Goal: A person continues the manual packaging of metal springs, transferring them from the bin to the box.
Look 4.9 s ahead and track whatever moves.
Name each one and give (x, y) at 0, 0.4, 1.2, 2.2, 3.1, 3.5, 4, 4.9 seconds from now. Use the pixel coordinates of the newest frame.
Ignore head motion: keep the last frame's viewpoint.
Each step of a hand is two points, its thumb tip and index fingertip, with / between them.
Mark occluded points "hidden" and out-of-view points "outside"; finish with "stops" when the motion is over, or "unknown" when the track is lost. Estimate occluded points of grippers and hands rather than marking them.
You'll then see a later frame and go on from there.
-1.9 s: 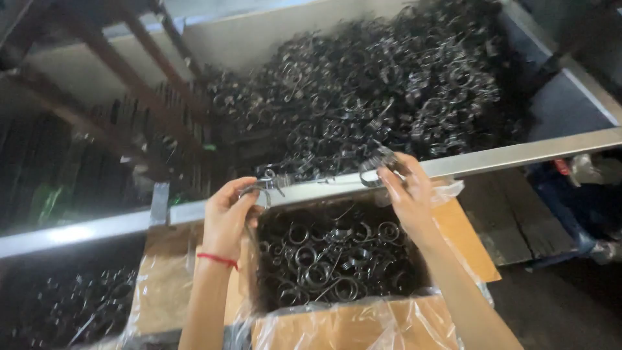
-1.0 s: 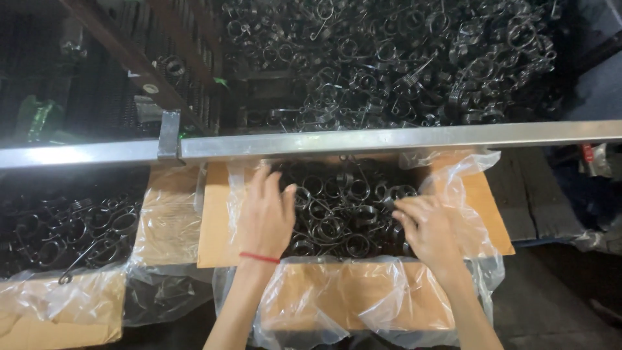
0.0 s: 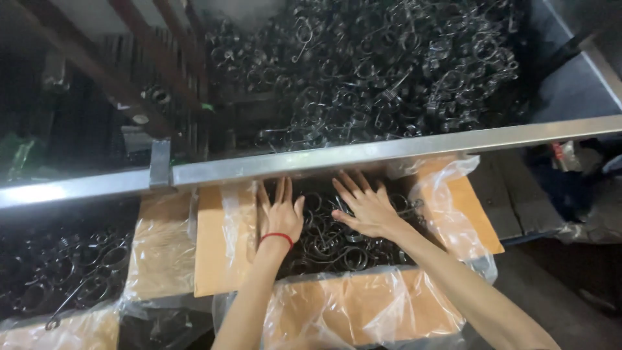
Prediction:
black coiled torsion spring: hidden hidden hidden (414, 47) (377, 108) (407, 41) (428, 60) (423, 150)
left hand: (303, 198)/(287, 177) (307, 195)/(282, 179) (239, 141)/(236, 147) (216, 145)/(219, 159) (217, 152)/(218, 164) (221, 151)/(221, 165) (214, 149)/(217, 169) (219, 150)/(218, 162)
right hand: (332, 213)/(333, 181) (354, 217)/(350, 188) (373, 84)/(373, 67) (409, 65)/(417, 38) (387, 121)/(370, 124) (395, 48)/(403, 32) (437, 44)/(431, 36) (414, 163)/(423, 151)

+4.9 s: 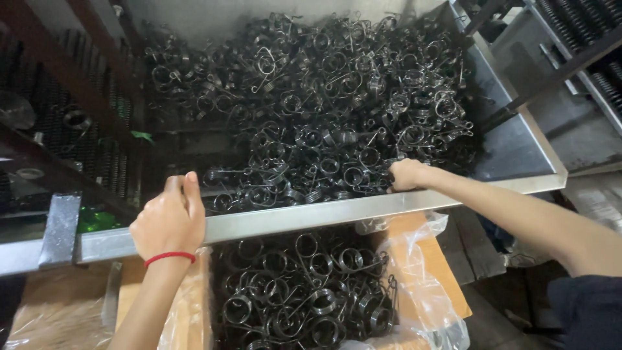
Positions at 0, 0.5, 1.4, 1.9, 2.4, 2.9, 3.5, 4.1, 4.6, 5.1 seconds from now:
black coiled torsion spring: (390, 178) (408, 160) (363, 284) (368, 298) (368, 298) (368, 298) (368, 298) (368, 298) hidden hidden
left hand: (190, 178)/(185, 190) (195, 180)/(190, 193) (193, 175)/(187, 184) (194, 174)/(186, 196) (191, 181)/(184, 194) (188, 184)/(185, 201) (186, 191)/(183, 206) (188, 191)/(183, 206) (184, 187)/(184, 208) (181, 187)/(184, 215)
right hand: (383, 191)/(390, 180) (404, 164)/(398, 156) (381, 304)/(367, 281) (410, 318)/(405, 328) (391, 218)/(391, 214) (350, 167)/(351, 168) (375, 136)/(371, 132) (338, 174)/(337, 169) (305, 134)/(308, 125) (313, 155)/(317, 161)

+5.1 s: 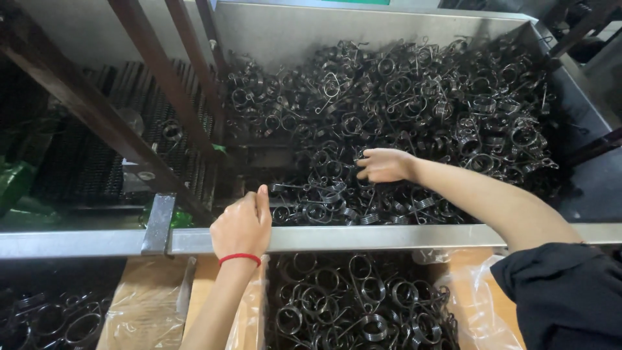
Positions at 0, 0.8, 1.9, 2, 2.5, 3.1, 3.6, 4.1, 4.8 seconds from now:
black coiled torsion spring: (361, 165) (455, 96) hidden hidden hidden hidden hidden hidden hidden
tangled bunch of black springs: hidden hidden hidden hidden (384, 164) (415, 111) (427, 164) (406, 203) (378, 237)
left hand: (263, 189)/(260, 215) (266, 190)/(262, 218) (275, 190)/(269, 209) (272, 189)/(269, 210) (271, 192)/(267, 217) (268, 193)/(265, 217) (277, 197)/(271, 215) (373, 227)/(336, 169) (365, 260)/(343, 225)
right hand: (375, 171)/(379, 177) (450, 133)/(464, 114) (397, 288)/(413, 256) (398, 289)/(413, 257) (387, 169)/(401, 165) (426, 103)/(428, 112) (445, 148)/(441, 164) (438, 182)/(424, 188) (396, 262)/(396, 234)

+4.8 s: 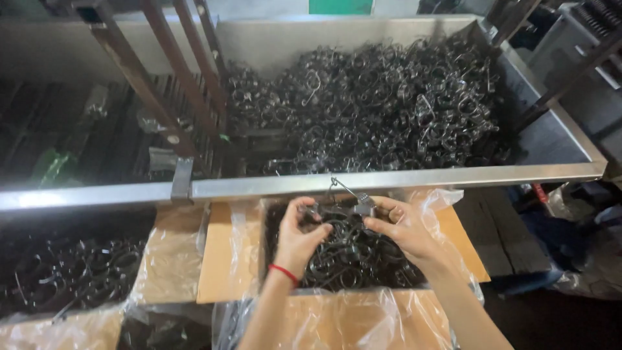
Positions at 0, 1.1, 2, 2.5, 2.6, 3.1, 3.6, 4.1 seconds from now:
tangled bunch of black springs: (340, 207) (326, 243) hidden hidden hidden hidden hidden hidden
black torsion spring with hooked arm: hidden hidden hidden hidden hidden (333, 217) (324, 213) (317, 229)
left hand: (331, 229)/(312, 201) (311, 256)/(299, 226) (302, 217)/(289, 209) (305, 214)/(286, 210) (309, 213)/(297, 206) (286, 201)/(285, 192) (311, 247)/(302, 229) (324, 270)/(325, 246)
right hand: (354, 225)/(355, 203) (349, 256)/(343, 245) (337, 228)/(338, 228) (306, 236)/(312, 207) (310, 249)/(313, 219) (314, 248)/(317, 245) (335, 204)/(328, 204) (326, 222)/(319, 231)

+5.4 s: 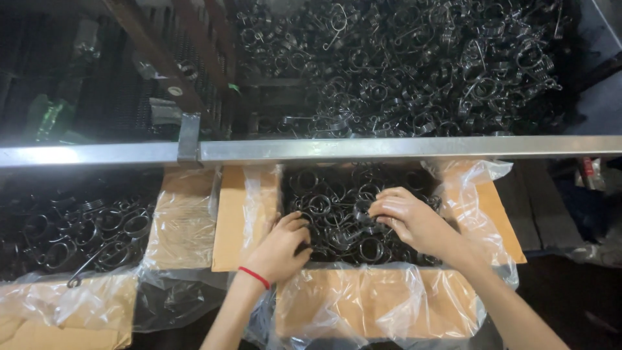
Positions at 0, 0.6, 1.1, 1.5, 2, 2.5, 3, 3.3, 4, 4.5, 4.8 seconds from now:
black torsion spring with hooked arm: (366, 211) (341, 205) hidden hidden hidden hidden hidden hidden hidden hidden hidden
tangled bunch of black springs: hidden hidden hidden (326, 121) (323, 98) (345, 92) (472, 23) hidden hidden hidden hidden
small bunch of black springs: hidden hidden hidden hidden hidden hidden hidden hidden (306, 77) (371, 11) (405, 84)
left hand: (310, 253)/(306, 246) (302, 264)/(288, 261) (256, 105)/(251, 114) (245, 103)/(244, 121) (240, 105)/(242, 134) (244, 109)/(242, 136) (241, 111)/(240, 142) (241, 108)/(241, 139) (240, 100)/(241, 130) (252, 103)/(250, 133) (255, 109)/(252, 134)
right hand: (380, 218)/(368, 217) (361, 210)/(341, 210) (333, 116)/(333, 109) (336, 128)/(332, 123) (334, 108)/(331, 98) (364, 63)/(367, 51) (487, 23)/(502, 1) (350, 59)/(344, 54) (309, 74)/(312, 79) (356, 6)/(356, 17) (401, 75)/(399, 85)

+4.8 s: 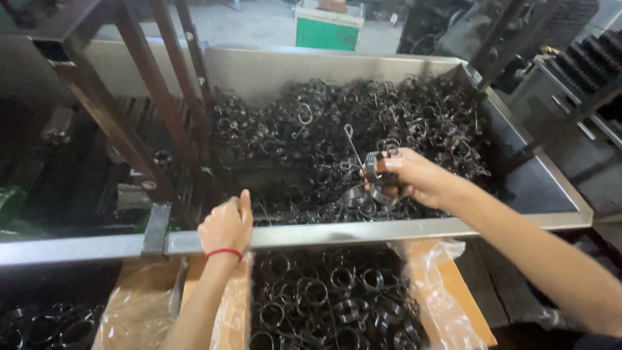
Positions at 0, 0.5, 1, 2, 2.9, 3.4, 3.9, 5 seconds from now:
small bunch of black springs: (375, 177) (331, 295) hidden hidden hidden hidden hidden hidden
black coiled torsion spring: hidden hidden hidden (279, 181) (377, 287) (383, 282) (388, 285) hidden
left hand: (246, 194)/(241, 215) (247, 202)/(241, 223) (250, 196)/(243, 218) (245, 200)/(244, 228) (247, 193)/(240, 207) (327, 290)/(322, 284) (290, 280)/(289, 277) (248, 192)/(241, 199)
right hand: (372, 171)/(370, 177) (322, 297)/(335, 299) (315, 305)/(319, 273) (274, 185)/(283, 180) (375, 296)/(373, 296) (379, 295)/(382, 281) (381, 291)/(382, 288) (387, 271)/(382, 274)

